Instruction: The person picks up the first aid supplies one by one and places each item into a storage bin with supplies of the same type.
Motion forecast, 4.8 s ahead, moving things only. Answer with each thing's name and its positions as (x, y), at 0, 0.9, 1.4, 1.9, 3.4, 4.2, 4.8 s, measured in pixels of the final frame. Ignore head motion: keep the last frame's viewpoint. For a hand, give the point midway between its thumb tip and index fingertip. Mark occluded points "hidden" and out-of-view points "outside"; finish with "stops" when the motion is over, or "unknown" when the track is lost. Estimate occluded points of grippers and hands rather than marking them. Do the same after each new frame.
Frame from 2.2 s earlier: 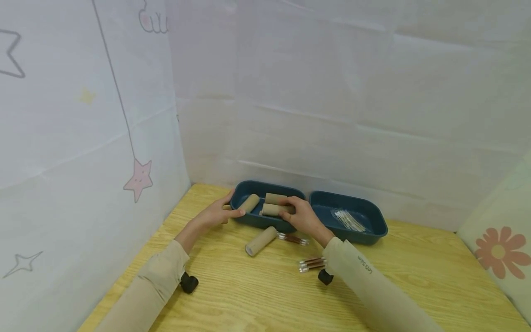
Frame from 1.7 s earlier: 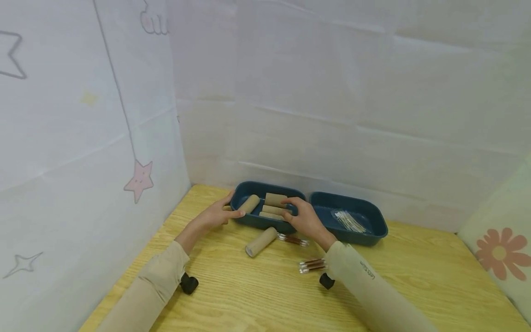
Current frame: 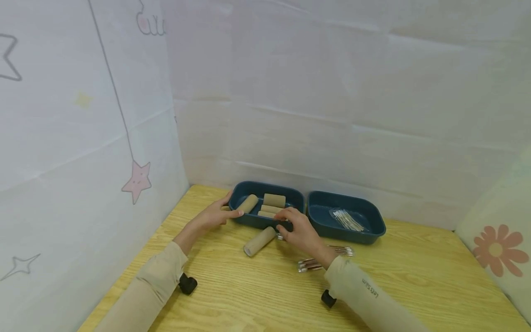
brown bandage roll: (260, 241) (260, 242) (258, 241) (260, 244) (258, 246) (260, 242) (266, 226)
right hand: (268, 224) (260, 238) (264, 239) (265, 244) (262, 246) (265, 240) (272, 228)

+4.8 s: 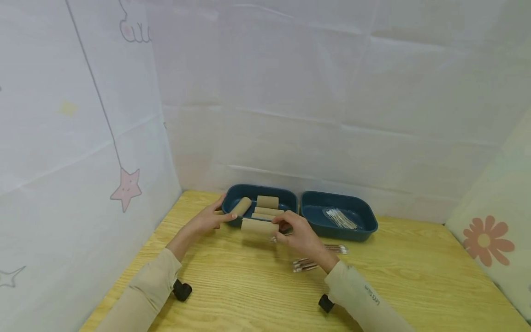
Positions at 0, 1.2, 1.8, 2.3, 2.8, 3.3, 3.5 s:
brown bandage roll: (260, 228) (274, 211) (274, 212) (272, 213) stops
right hand: (266, 229) (279, 214) (279, 214) (277, 215) (277, 215) (285, 219) (290, 221)

